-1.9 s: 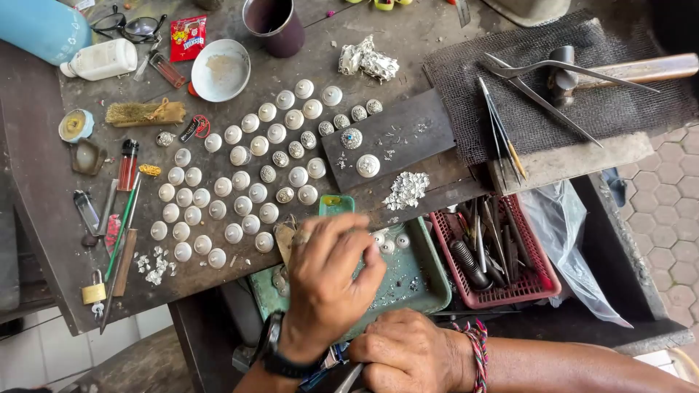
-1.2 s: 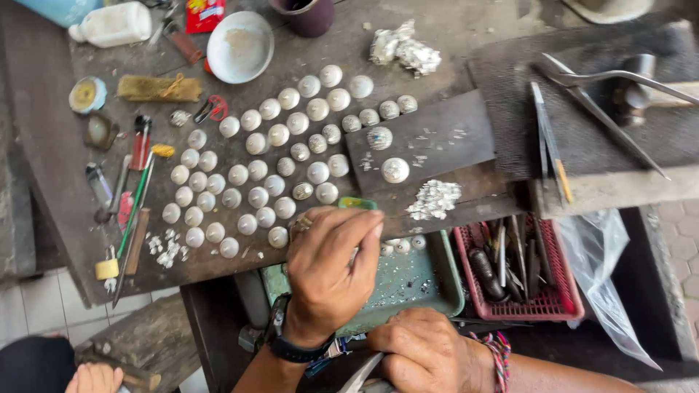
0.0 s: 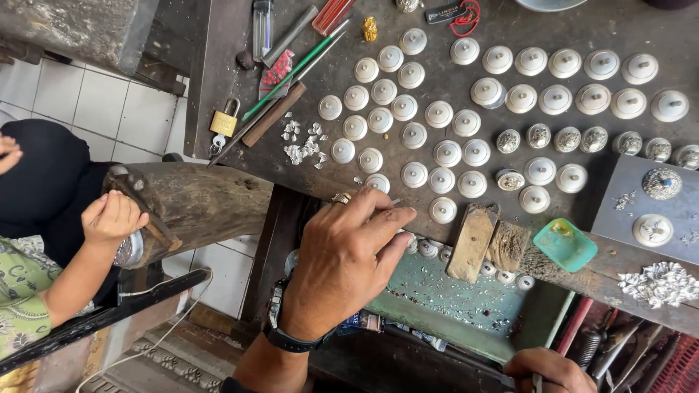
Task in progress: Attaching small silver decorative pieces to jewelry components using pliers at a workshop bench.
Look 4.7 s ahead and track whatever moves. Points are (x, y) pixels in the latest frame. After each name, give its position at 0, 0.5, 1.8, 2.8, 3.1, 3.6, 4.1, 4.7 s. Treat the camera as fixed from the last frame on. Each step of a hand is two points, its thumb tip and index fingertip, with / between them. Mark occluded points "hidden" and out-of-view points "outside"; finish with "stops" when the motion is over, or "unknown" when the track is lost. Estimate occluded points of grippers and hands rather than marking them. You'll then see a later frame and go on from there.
small grey metal pliers: (536, 384) (550, 378) outside (496, 341) stops
tiny silver decorative piece: hidden (456, 268) (554, 369) (468, 310) stops
left hand: (409, 238)/(411, 215) (453, 271)/(446, 272) (546, 360)/(549, 362) (464, 309)/(458, 313) stops
right hand: (523, 375)/(502, 375) (526, 379)/(512, 366) (568, 377)/(585, 387) (495, 373)/(468, 352) (487, 374)/(468, 363) (482, 375)/(476, 379) (485, 371)/(465, 357) (481, 369)/(471, 360)

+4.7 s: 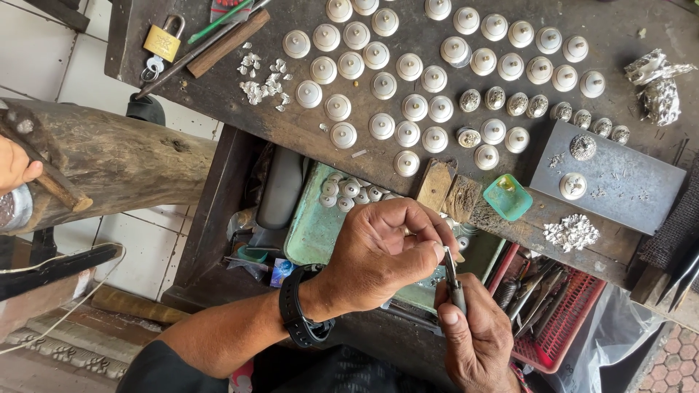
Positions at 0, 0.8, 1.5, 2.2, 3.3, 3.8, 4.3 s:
small grey metal pliers: (454, 285) (535, 285) (520, 323) (463, 290) (456, 287) (533, 335) (538, 314)
tiny silver decorative piece: (446, 249) (482, 287) (479, 293) (462, 254) (457, 252) (483, 301) (489, 302)
left hand: (438, 251)/(433, 254) (469, 297)/(469, 298) (474, 287)/(475, 291) (455, 250)/(454, 253) (451, 247)/(445, 254) (484, 299)/(478, 301) (482, 299)/(484, 300)
right hand: (448, 307)/(433, 304) (493, 286)/(513, 314) (478, 299)/(520, 329) (467, 316)/(437, 309) (456, 311)/(445, 314) (480, 309)/(518, 337) (492, 308)/(523, 335)

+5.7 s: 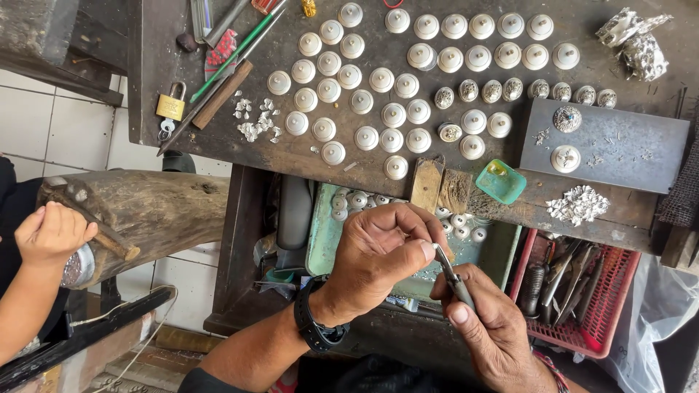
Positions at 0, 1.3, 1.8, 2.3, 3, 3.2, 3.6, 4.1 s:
small grey metal pliers: (454, 281) (544, 313) (531, 318) (472, 284) (459, 284) (458, 285) (505, 297) (550, 302)
tiny silver decorative piece: (435, 246) (484, 289) (481, 287) (449, 259) (440, 249) (440, 248) (454, 265) (482, 290)
left hand: (433, 247)/(425, 254) (483, 290)/(477, 292) (480, 284)/(474, 285) (443, 257)/(441, 263) (435, 247)/(429, 254) (436, 247)/(429, 253) (452, 262)/(447, 269) (479, 282)/(478, 293)
right hand: (456, 306)/(439, 309) (494, 294)/(513, 309) (487, 296)/(528, 330) (472, 312)/(465, 324) (456, 307)/(444, 309) (456, 307)/(444, 308) (482, 313)/(488, 318) (489, 297)/(524, 325)

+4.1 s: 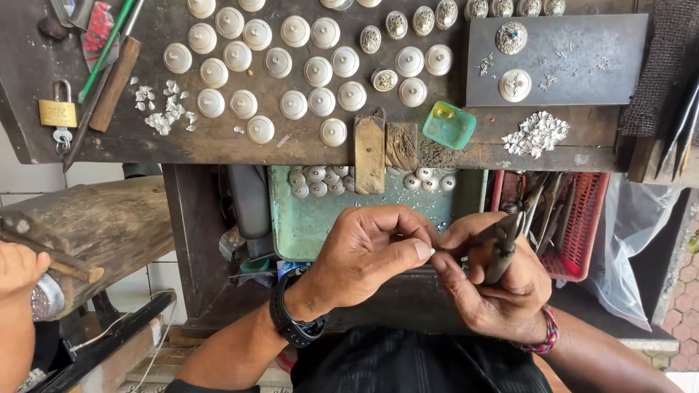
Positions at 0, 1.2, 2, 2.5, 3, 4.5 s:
small grey metal pliers: (502, 251) (505, 221) (672, 140) (532, 192) hidden (490, 276)
tiny silver decorative piece: (433, 251) (449, 239) (577, 134) hidden hidden hidden
left hand: (427, 244)/(428, 255) (439, 241)/(435, 234) (461, 232)/(454, 230) (430, 234)/(426, 227) (207, 137)/(198, 114) (421, 241)/(418, 231)
right hand: (441, 256)/(479, 279) (464, 238)/(470, 242) (595, 145)/(609, 185) (471, 198)/(488, 221) unknown

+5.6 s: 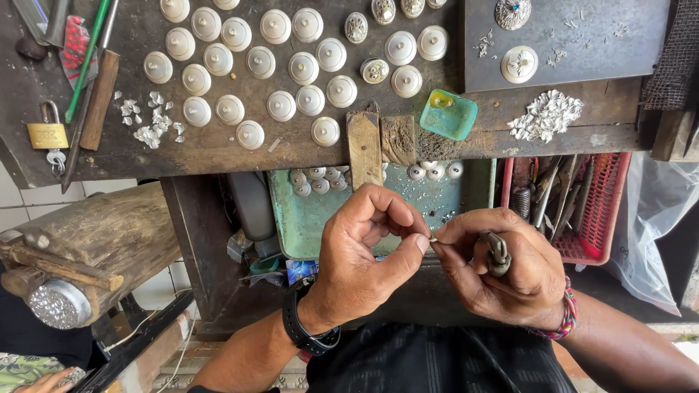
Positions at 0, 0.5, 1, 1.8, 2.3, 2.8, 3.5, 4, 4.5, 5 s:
small grey metal pliers: (496, 254) (492, 256) (406, 249) (404, 246) (418, 247) (476, 216) (468, 247) (407, 252) (411, 250) (487, 266)
tiny silver decorative piece: (433, 240) (429, 242) (352, 224) (357, 221) (362, 221) (428, 230) (407, 247) (352, 233) (352, 230) (414, 252)
left hand: (423, 238)/(407, 227) (419, 244)/(419, 247) (350, 226)/(344, 233) (357, 221)/(345, 231) (362, 224)/(356, 229) (408, 248)/(404, 254) (397, 246)/(396, 252) (347, 233)/(342, 238) (347, 231)/(342, 240) (407, 249)/(403, 255)
right hand: (440, 245)/(490, 252) (438, 250)/(480, 257) (410, 281)/(393, 265) (405, 273)/(401, 270) (415, 274)/(412, 270) (440, 232)/(472, 256) (429, 269)/(459, 276) (408, 279)/(404, 283) (411, 275)/(415, 276) (431, 267)/(469, 279)

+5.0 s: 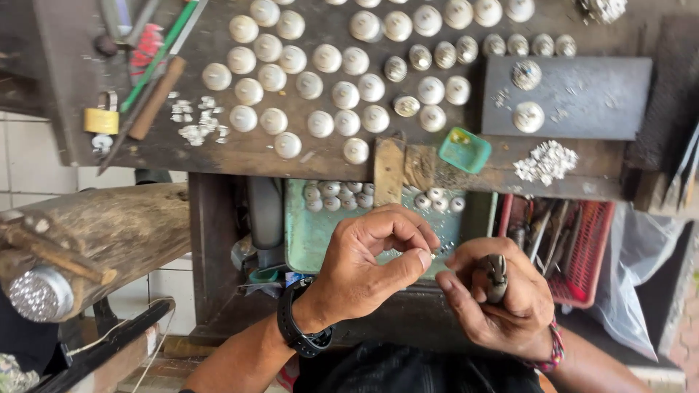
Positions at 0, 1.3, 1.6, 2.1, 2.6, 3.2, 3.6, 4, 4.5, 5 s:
small grey metal pliers: (495, 277) (421, 259) (421, 258) (421, 259) (425, 258) (502, 270) (498, 253) (494, 254) (425, 260) (423, 260)
tiny silver decorative piece: (433, 257) (390, 225) (388, 225) (387, 227) (388, 224) (447, 260) (450, 259) (442, 255) (389, 230) (387, 230)
left hand: (426, 254)/(422, 258) (389, 228)/(384, 237) (388, 229)/(380, 239) (387, 229)/(377, 237) (387, 227)/(379, 237) (444, 261)/(438, 264) (442, 261)/(445, 256) (434, 252)/(434, 255) (383, 231)/(379, 237) (383, 231)/(379, 237)
right hand: (443, 275)/(478, 288) (425, 285)/(409, 287) (425, 282)/(409, 285) (425, 281)/(416, 287) (427, 277)/(433, 292) (456, 266)/(488, 273) (460, 261)/(493, 285) (452, 265)/(482, 285) (428, 284)/(409, 280) (424, 284)/(418, 290)

